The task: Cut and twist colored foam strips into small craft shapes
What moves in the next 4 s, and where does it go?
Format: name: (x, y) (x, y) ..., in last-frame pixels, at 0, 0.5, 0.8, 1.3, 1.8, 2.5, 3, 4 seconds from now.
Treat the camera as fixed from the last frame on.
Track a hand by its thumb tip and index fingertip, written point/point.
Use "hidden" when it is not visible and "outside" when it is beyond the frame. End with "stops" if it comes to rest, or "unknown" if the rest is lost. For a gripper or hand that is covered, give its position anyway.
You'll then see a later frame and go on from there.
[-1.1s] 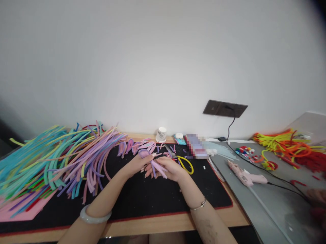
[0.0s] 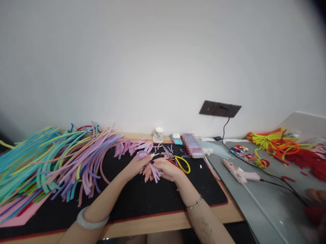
purple and pink strip craft bundle: (148, 161) (146, 153) (142, 152) (148, 170) (149, 166) (153, 167) (155, 171) (156, 166)
left hand: (153, 155)/(148, 170) (152, 157)/(145, 163) (147, 156)/(142, 161) (152, 170)/(145, 169) (158, 162)/(156, 164) (158, 161)/(155, 162) (159, 164)/(156, 168) (161, 165)/(155, 166)
right hand: (151, 163)/(149, 174) (153, 166)/(151, 170) (150, 163)/(149, 165) (152, 157)/(154, 160) (156, 154)/(159, 156) (156, 156)/(161, 159) (156, 158)/(156, 159) (160, 150)/(163, 158)

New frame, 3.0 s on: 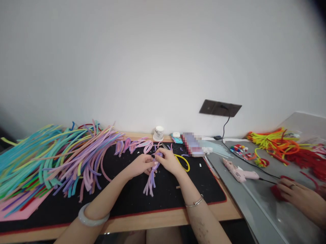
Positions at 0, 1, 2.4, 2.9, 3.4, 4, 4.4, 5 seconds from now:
purple and pink strip craft bundle: (154, 169) (155, 164) (156, 165) (158, 168) (160, 169) (152, 152) (152, 152) (154, 157)
left hand: (159, 162)/(156, 165) (160, 163)/(155, 164) (159, 157)/(154, 162) (161, 161)/(160, 167) (163, 165)/(160, 171) (155, 153)/(151, 158) (155, 154)/(153, 158) (153, 150)/(152, 154)
right hand: (156, 156)/(156, 157) (160, 148)/(163, 156) (157, 152)/(161, 155) (156, 153)/(160, 154) (154, 153)/(157, 156) (155, 157)/(157, 162) (157, 155)/(160, 162) unknown

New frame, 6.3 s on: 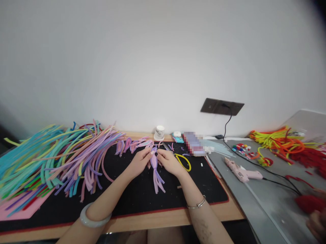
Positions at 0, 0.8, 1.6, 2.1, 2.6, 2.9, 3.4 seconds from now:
purple and pink strip craft bundle: (154, 163) (150, 155) (146, 154) (145, 152) (137, 148) (137, 147) (140, 147)
red and yellow handled scissors: (179, 159) (179, 159) (179, 159) (179, 159) (174, 160) (177, 156) (178, 146)
left hand: (154, 152)/(152, 159) (150, 147)/(149, 152) (156, 153)/(150, 167) (151, 148)/(147, 160) (142, 146)/(139, 152) (143, 146)/(144, 151) (147, 147)/(146, 145)
right hand: (156, 154)/(160, 161) (153, 162)/(156, 166) (154, 160)/(155, 167) (157, 152)/(158, 160) (176, 164)/(179, 158) (178, 159)/(182, 156) (178, 150)/(182, 147)

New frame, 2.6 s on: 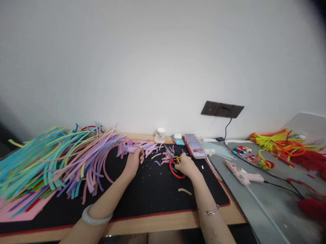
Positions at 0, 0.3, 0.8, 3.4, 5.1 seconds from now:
purple and pink strip craft bundle: (138, 150) (138, 149) (141, 149) (144, 151) (149, 147)
red and yellow handled scissors: (175, 162) (177, 159) (178, 148) (164, 165) hidden
left hand: (142, 148)/(140, 154) (144, 148)/(145, 153) (148, 149)/(147, 147) (150, 149)/(148, 149) (158, 150)/(157, 152)
right hand: (177, 167)/(179, 160) (179, 161)/(182, 158) (178, 153)/(182, 149) (158, 167)/(164, 173) unknown

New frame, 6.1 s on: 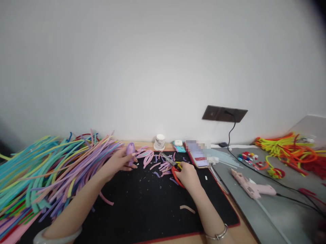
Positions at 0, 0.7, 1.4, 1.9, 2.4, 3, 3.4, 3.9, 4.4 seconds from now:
purple and pink strip craft bundle: (130, 152) (163, 179) (162, 181) (162, 184) (162, 186) (162, 186) (163, 189) (163, 185) (162, 188)
left hand: (138, 154)/(136, 153) (167, 184)/(165, 188) (167, 183)/(165, 191) (167, 183)/(164, 186) (167, 183)/(161, 186) (166, 177)/(161, 179) (167, 180)/(159, 184) (168, 187)/(163, 201) (169, 193)/(164, 201)
right hand: (175, 169)/(178, 171) (168, 167)/(169, 177) (164, 171)/(168, 181) (162, 174)/(165, 186) (163, 172)/(165, 183) (163, 172)/(169, 181) (163, 174)/(170, 182) (166, 169)/(169, 180) (161, 176)/(168, 184)

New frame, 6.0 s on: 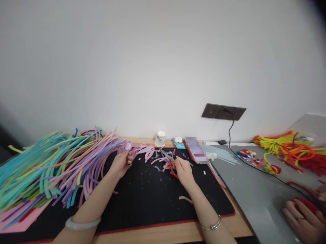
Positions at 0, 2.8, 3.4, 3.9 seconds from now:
right hand: (175, 157)/(176, 169) (172, 160)/(173, 169) (165, 164)/(162, 166) (166, 166)/(166, 175)

